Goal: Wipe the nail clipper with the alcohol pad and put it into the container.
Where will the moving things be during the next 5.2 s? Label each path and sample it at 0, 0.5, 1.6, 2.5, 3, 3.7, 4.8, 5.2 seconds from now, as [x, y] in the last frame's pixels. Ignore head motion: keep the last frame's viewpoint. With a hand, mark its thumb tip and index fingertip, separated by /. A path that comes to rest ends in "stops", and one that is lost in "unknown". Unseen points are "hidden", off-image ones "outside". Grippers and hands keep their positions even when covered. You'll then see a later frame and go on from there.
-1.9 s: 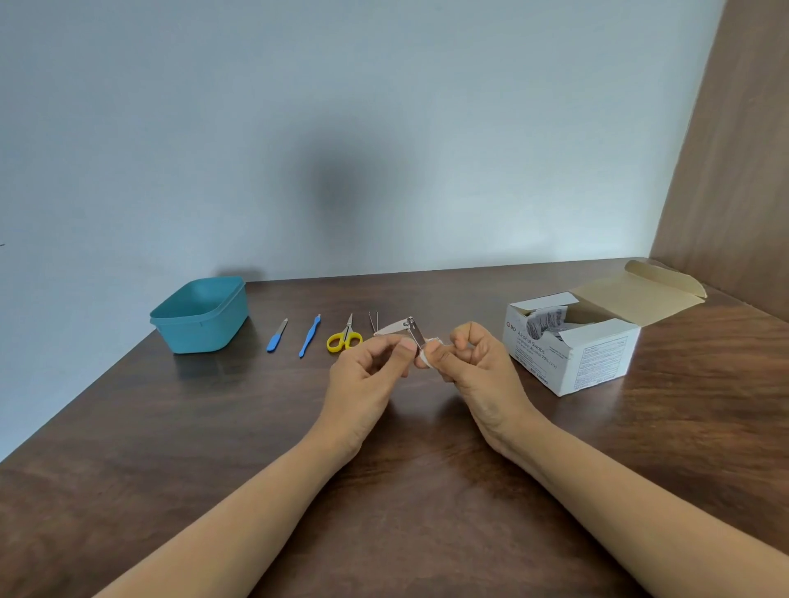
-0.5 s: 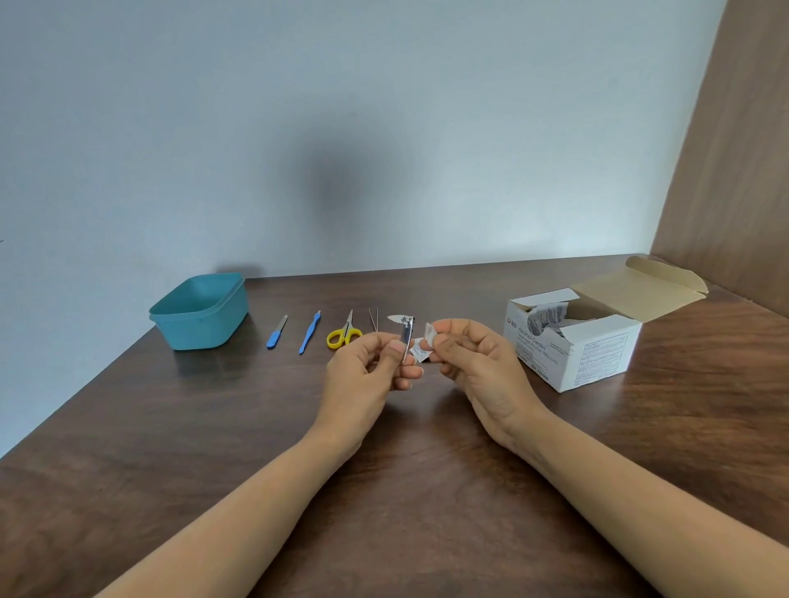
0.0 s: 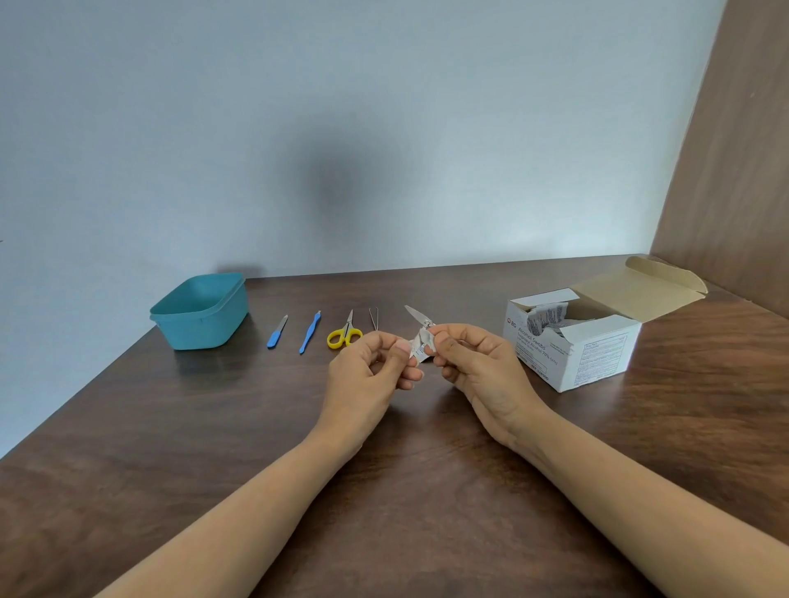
silver nail clipper: [419, 337] [413, 332] [423, 335] [430, 336] [430, 339] [429, 339] [434, 342] [428, 335]
white alcohol pad: [425, 339] [427, 337] [420, 354] [435, 346] [440, 339] [426, 351] [445, 331] [422, 351]
left hand: [405, 340]/[413, 348] [402, 341]/[409, 349] [408, 342]/[412, 354] [415, 356]/[422, 356] [416, 354]/[422, 355] [414, 356]/[420, 359] [425, 361]/[424, 367] [414, 351]/[418, 356]
right hand: [433, 336]/[425, 332] [433, 337]/[427, 333] [423, 345]/[423, 347] [432, 346]/[432, 339] [435, 343]/[440, 332] [428, 349]/[424, 349] [443, 334]/[440, 332] [424, 352]/[424, 352]

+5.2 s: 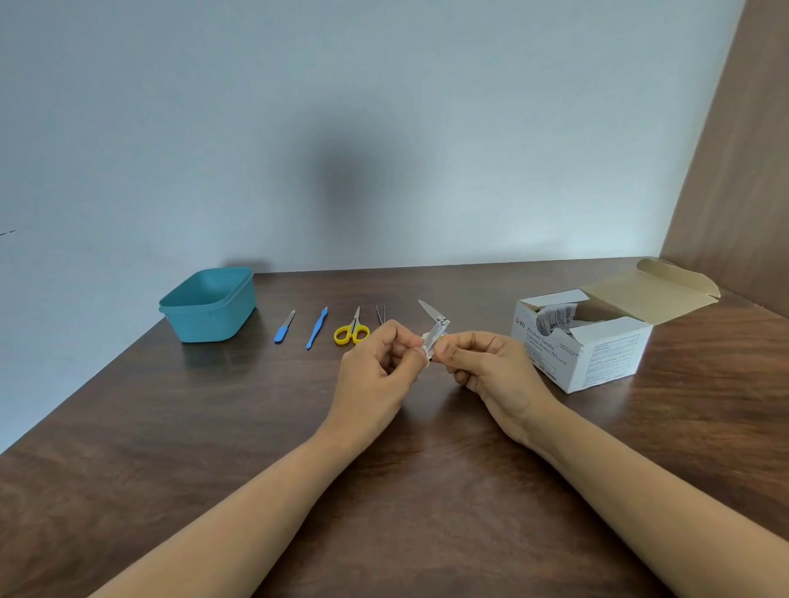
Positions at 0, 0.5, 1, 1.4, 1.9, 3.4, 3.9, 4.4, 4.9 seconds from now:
silver nail clipper: [436, 333] [437, 338] [426, 342] [426, 344] [425, 344] [446, 349] [443, 355] [439, 347] [431, 331]
white alcohol pad: [430, 349] [458, 323] [450, 330] [447, 336] [444, 331] [469, 324] [458, 331] [440, 329] [441, 324]
left hand: [422, 349]/[426, 353] [413, 337]/[423, 342] [399, 335]/[411, 338] [398, 335]/[411, 340] [399, 333]/[409, 336] [421, 345]/[426, 356] [423, 352]/[431, 353] [432, 349]/[437, 347] [415, 343]/[424, 342]
right hand: [432, 349]/[432, 349] [460, 323]/[461, 320] [456, 326]/[449, 323] [449, 334]/[442, 331] [452, 333]/[447, 329] [467, 317]/[467, 324] [452, 321]/[453, 332] [446, 324]/[443, 326] [440, 327]/[444, 328]

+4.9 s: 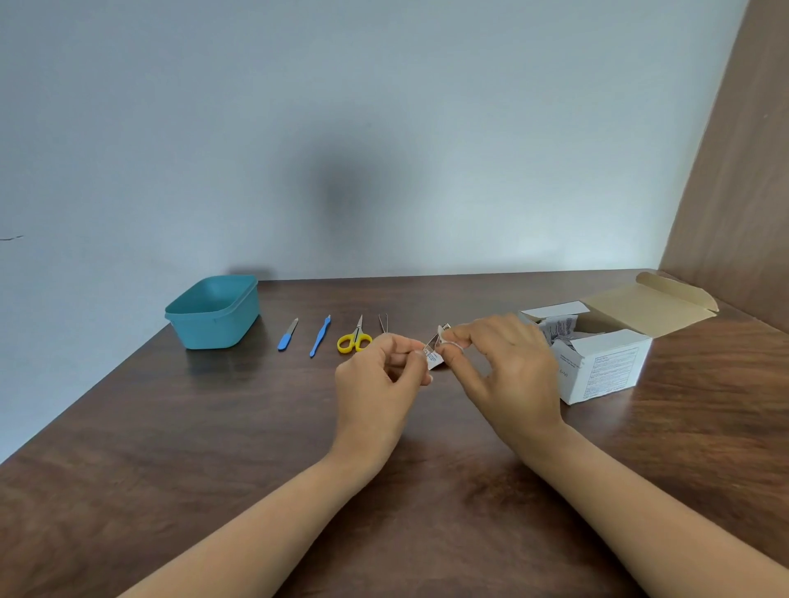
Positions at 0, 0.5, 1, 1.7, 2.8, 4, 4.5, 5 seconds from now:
silver nail clipper: [434, 342] [432, 339] [440, 342] [440, 336] [338, 293] [211, 277] hidden hidden
white alcohol pad: [444, 335] [442, 334] [436, 340] [428, 347] [424, 343] [291, 340] stops
left hand: [418, 353]/[428, 353] [419, 347]/[428, 349] [410, 345]/[422, 350] [425, 355]/[431, 351] [334, 314]/[336, 306] [194, 283]/[190, 280] [218, 299]/[220, 292] [221, 303]/[224, 292]
right hand: [444, 338]/[447, 339] [446, 329]/[455, 337] [479, 315]/[484, 334] [436, 343]/[435, 347] [426, 336]/[428, 344] [288, 329]/[291, 339] stops

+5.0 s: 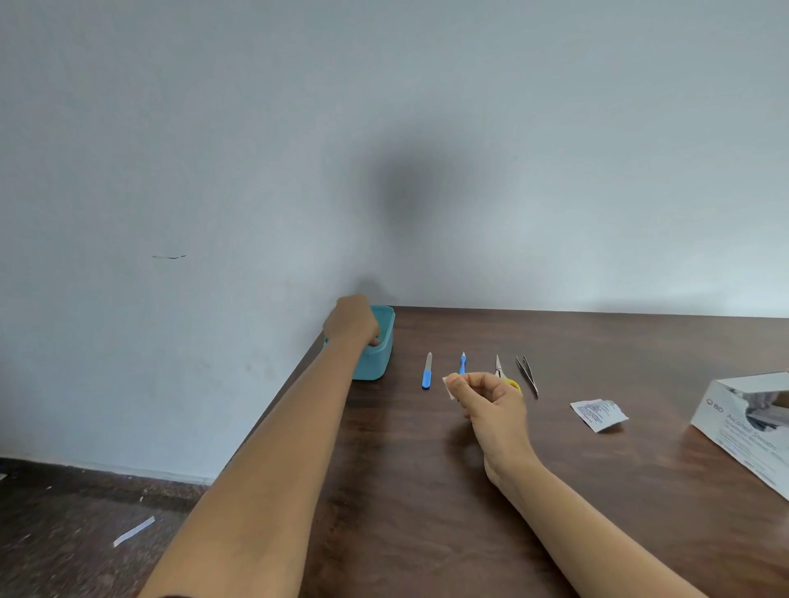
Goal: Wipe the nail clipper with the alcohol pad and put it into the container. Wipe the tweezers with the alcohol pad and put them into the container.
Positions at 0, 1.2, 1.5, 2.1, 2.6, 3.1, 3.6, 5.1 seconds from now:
white alcohol pad: [448, 386] [636, 402] [639, 396] [631, 396] [638, 399] [633, 400] [626, 402] [645, 400]
metal tweezers: [528, 376] [546, 367] [551, 364] [621, 412] [609, 409] [613, 418] [613, 418] [622, 426]
left hand: [366, 335]/[366, 323] [528, 371]/[523, 367] [538, 363]/[531, 364] [604, 436]/[616, 445] [591, 439]/[600, 435] [594, 444]/[605, 444] [593, 443]/[605, 443] [599, 447]/[621, 453]
right hand: [446, 375]/[448, 382] [639, 406]/[639, 410] [641, 404]/[643, 400] [633, 407]/[636, 403] [636, 407]/[642, 403] [634, 408]/[633, 399] [626, 410]/[627, 400] [636, 400]/[634, 396]

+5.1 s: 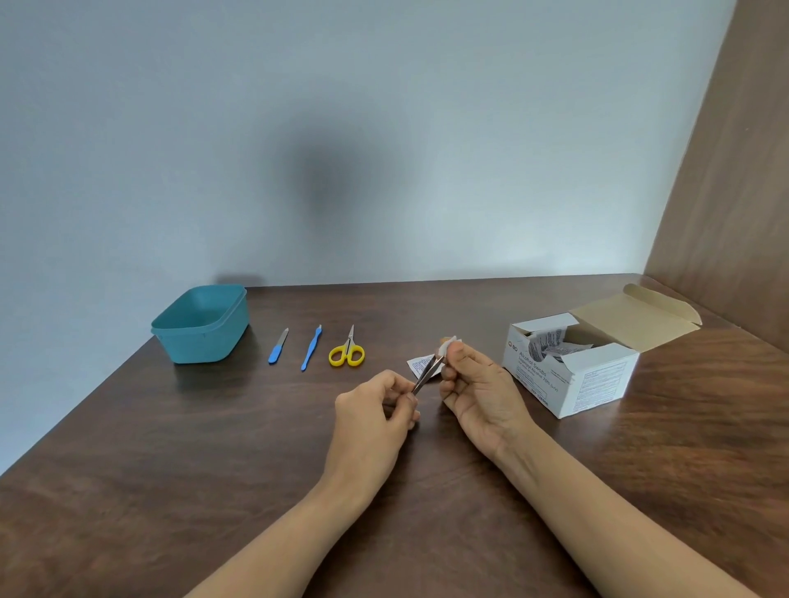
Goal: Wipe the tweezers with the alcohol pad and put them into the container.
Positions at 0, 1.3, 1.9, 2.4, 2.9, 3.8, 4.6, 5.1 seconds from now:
left hand: [407, 394]/[420, 395] [412, 392]/[422, 394] [412, 393]/[422, 395] stops

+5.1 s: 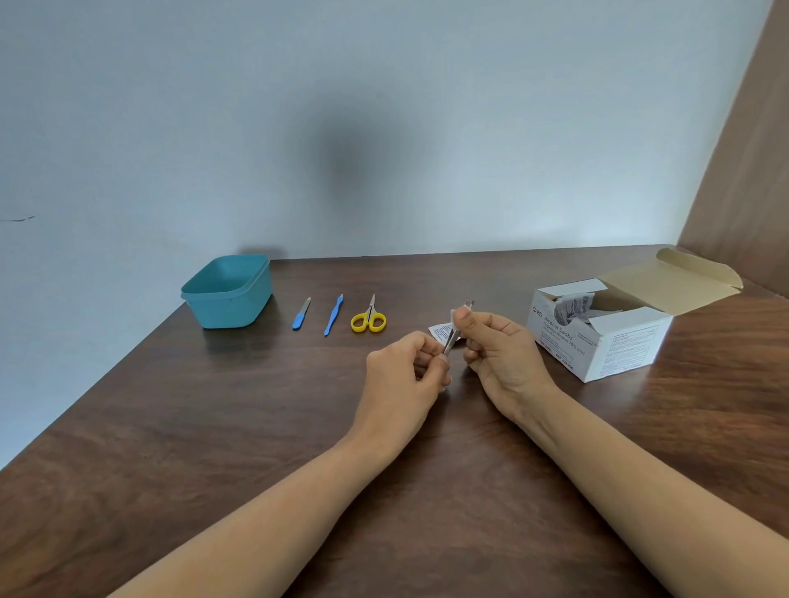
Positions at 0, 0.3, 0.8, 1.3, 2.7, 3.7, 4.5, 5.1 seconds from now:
white alcohol pad: [457, 316] [452, 319] [463, 312] [464, 315] [476, 306] [446, 324] stops
metal tweezers: [456, 332] [451, 325] [457, 330] [456, 334] [460, 337] [447, 326] [444, 319] [452, 315]
right hand: [453, 311]/[458, 320] [443, 320]/[443, 329] [452, 317]/[459, 319] [451, 314]/[462, 320] [465, 309]/[477, 309] [432, 328]/[444, 340] [433, 329]/[441, 336] [440, 323]/[440, 345]

